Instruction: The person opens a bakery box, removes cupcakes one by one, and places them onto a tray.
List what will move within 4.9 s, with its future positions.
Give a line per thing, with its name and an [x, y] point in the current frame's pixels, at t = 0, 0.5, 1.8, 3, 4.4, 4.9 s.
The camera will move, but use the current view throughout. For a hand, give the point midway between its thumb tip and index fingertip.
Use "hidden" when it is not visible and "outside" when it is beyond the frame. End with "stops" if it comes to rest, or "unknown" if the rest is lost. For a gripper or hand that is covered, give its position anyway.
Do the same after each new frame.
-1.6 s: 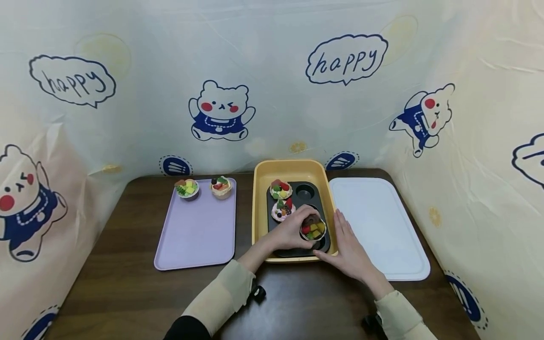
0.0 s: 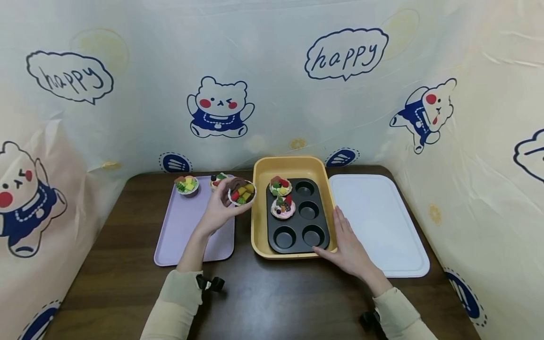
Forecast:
chocolate cupcake with yellow and red fruit: [241, 194] [218, 201] stops
left hand: [238, 193] [212, 200] [210, 205] [248, 184] [276, 187] [276, 186]

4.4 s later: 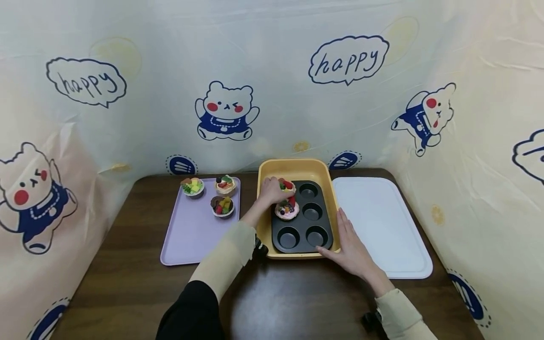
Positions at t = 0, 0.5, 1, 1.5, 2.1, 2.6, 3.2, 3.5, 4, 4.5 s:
cream cupcake with mixed fruit: [286, 188] [288, 187] [287, 187] [284, 182] [279, 175] [271, 182] [255, 190] [239, 193] [206, 199] [191, 205]
left hand: [280, 189] [280, 188] [281, 188] [279, 182] [274, 174] [264, 181] [247, 191] [229, 195] [198, 201] [182, 207]

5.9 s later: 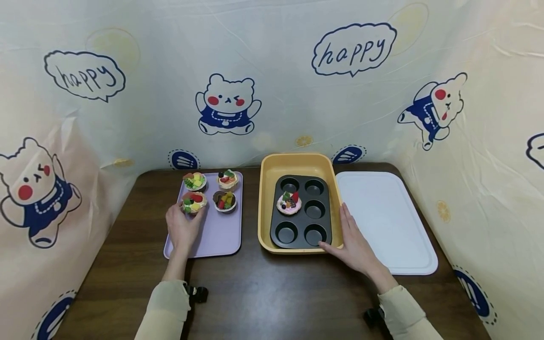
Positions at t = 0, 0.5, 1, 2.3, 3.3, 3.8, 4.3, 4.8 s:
pink cupcake with strawberry and berries: [289, 203] [289, 203] [289, 203] [290, 203] [289, 205] [286, 196] [284, 192] [280, 188]
left hand: [184, 206] [187, 199] [235, 194] [286, 195] [284, 205] [280, 197] [279, 191] [274, 186]

